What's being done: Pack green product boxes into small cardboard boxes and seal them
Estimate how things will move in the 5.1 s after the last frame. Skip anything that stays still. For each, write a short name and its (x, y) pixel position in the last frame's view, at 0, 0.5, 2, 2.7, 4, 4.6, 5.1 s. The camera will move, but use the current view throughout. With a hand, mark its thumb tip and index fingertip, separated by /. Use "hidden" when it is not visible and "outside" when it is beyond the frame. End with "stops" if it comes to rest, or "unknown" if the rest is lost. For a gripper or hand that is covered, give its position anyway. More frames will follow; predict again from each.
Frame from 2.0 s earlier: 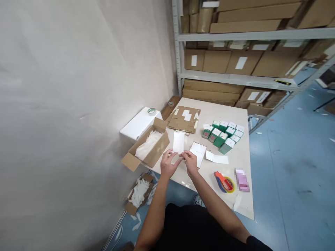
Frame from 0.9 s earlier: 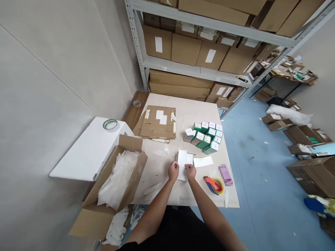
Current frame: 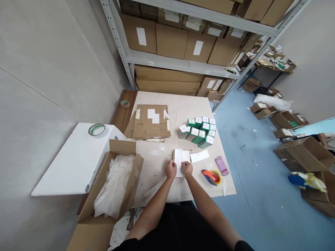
small taped cardboard box: (182, 162) (182, 162) (182, 162) (176, 163) (167, 157) (133, 203) outside
left hand: (174, 164)/(175, 165) (174, 164)/(175, 165) (175, 163)/(174, 153) (175, 159)/(171, 152) (181, 181)/(162, 167) outside outside

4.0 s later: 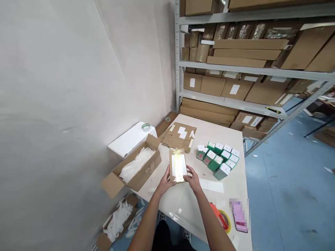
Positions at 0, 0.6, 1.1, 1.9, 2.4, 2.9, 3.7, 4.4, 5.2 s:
small taped cardboard box: (178, 166) (139, 180) outside outside outside hidden hidden hidden hidden
orange and blue tape dispenser: (221, 219) (221, 219) (221, 219) (221, 219) (221, 219) (221, 219) (221, 219) (217, 217) (220, 204)
left hand: (176, 182)/(168, 164) (127, 233)/(110, 207) outside unknown
right hand: (184, 176)/(186, 166) (140, 209)/(141, 188) outside unknown

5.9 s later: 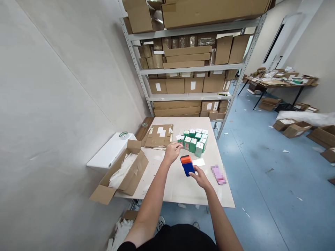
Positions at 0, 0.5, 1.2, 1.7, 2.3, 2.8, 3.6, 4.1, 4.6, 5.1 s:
orange and blue tape dispenser: (187, 165) (175, 158) (126, 151) (105, 158) stops
green product box with white lid: (199, 149) (199, 149) (199, 149) (199, 149) (199, 149) (199, 149) (198, 148) (199, 150) (191, 153) (168, 165)
left hand: (182, 146)/(184, 149) (162, 148)/(162, 138) (89, 156)/(88, 151) (61, 173)/(61, 170) (98, 155)/(99, 152) (153, 145)/(155, 141) (194, 147)/(195, 144) (199, 150)/(200, 146) (188, 153)/(188, 147) (166, 168)/(165, 159)
right hand: (189, 173)/(189, 171) (173, 163)/(176, 162) (124, 156)/(127, 154) (104, 163)/(104, 161) (116, 155)/(116, 151) (168, 151)/(169, 148) (200, 147)/(202, 146) (203, 149)/(203, 147) (193, 150)/(193, 149) (168, 158)/(167, 156)

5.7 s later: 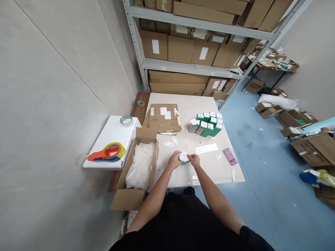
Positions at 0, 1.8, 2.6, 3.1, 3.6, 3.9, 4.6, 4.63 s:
green product box with white lid: (184, 158) (187, 158) (184, 160) (188, 159) (193, 158) stops
pink tumbler: hidden (187, 156) (187, 154) (203, 141) (214, 142) (212, 140) (213, 137) (213, 137)
right hand: (188, 154)/(190, 158) (192, 158)/(191, 156) (186, 154)/(188, 148) (202, 138)/(204, 127) (212, 134)/(216, 118) (221, 138)/(215, 122) (218, 149)/(213, 130) (218, 148)/(213, 129)

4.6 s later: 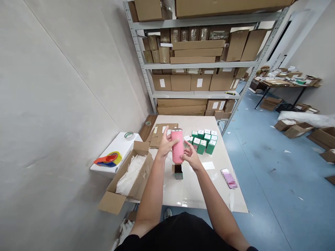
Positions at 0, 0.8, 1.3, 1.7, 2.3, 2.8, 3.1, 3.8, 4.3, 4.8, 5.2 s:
pink tumbler: (177, 146) (180, 143) (177, 143) (175, 144) (177, 149) (173, 155) (174, 160) (177, 168) hidden hidden hidden
left hand: (180, 139)/(168, 126) (182, 138)/(168, 123) (178, 138)/(166, 126) (176, 138)/(166, 127) (178, 144)/(177, 133) (172, 152)/(172, 142) (173, 159)/(172, 149) (178, 172)/(180, 164) (175, 168)/(175, 165) (176, 174)/(177, 168) (176, 173)/(178, 168)
right hand: (180, 156)/(184, 141) (178, 155)/(187, 138) (174, 155)/(185, 137) (173, 156)/(183, 137) (175, 161)/(183, 141) (182, 166)/(185, 161) (183, 168)/(183, 171) (183, 169)/(182, 173) (183, 171)/(182, 168) (184, 173)/(184, 169) (183, 172)/(181, 170)

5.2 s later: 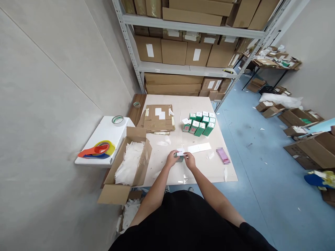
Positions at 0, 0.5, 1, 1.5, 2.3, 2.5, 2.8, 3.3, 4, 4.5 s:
orange and blue tape dispenser: (97, 150) (97, 150) (97, 150) (97, 150) (97, 150) (97, 150) (97, 150) (102, 153) (147, 138) (195, 150)
green product box with white lid: (180, 155) (178, 154) (169, 146) stops
left hand: (178, 157)/(179, 152) (179, 160)/(178, 150) (169, 152)/(168, 142) (168, 147)/(165, 138) (156, 164)/(151, 157) (137, 168)/(132, 160) (106, 179)/(100, 172) (82, 189)/(78, 183) (113, 164)/(111, 160) (164, 152)/(158, 147)
right hand: (185, 156)/(183, 154) (184, 160)/(181, 152) (173, 151)/(169, 144) (175, 150)/(173, 141) (167, 158)/(164, 150) (147, 162)/(143, 154) (111, 164)/(107, 157) (105, 159)/(103, 155) (147, 146)/(147, 143) (195, 157)/(195, 154)

